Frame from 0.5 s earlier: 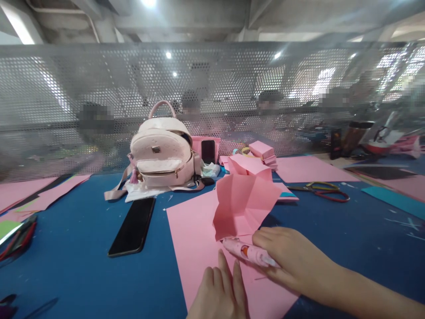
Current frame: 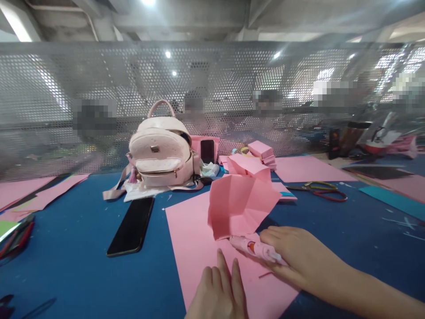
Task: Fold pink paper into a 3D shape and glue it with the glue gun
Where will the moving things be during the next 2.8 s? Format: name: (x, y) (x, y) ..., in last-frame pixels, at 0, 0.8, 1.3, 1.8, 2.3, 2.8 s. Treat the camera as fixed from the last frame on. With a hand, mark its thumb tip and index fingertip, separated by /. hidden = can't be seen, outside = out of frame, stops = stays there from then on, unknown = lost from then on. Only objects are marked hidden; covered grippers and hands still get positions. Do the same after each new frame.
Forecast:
pink glue gun: (256, 249) (271, 236) (269, 235) (270, 233) hidden hidden
left hand: (227, 283)/(235, 260) (237, 281)/(241, 266) (243, 285)/(248, 273) (247, 287)/(251, 271) (242, 285)/(250, 270) (241, 285)/(250, 270)
right hand: (258, 251)/(270, 259) (267, 248)/(258, 244) (266, 245)/(256, 243) (268, 244)/(269, 250) unknown

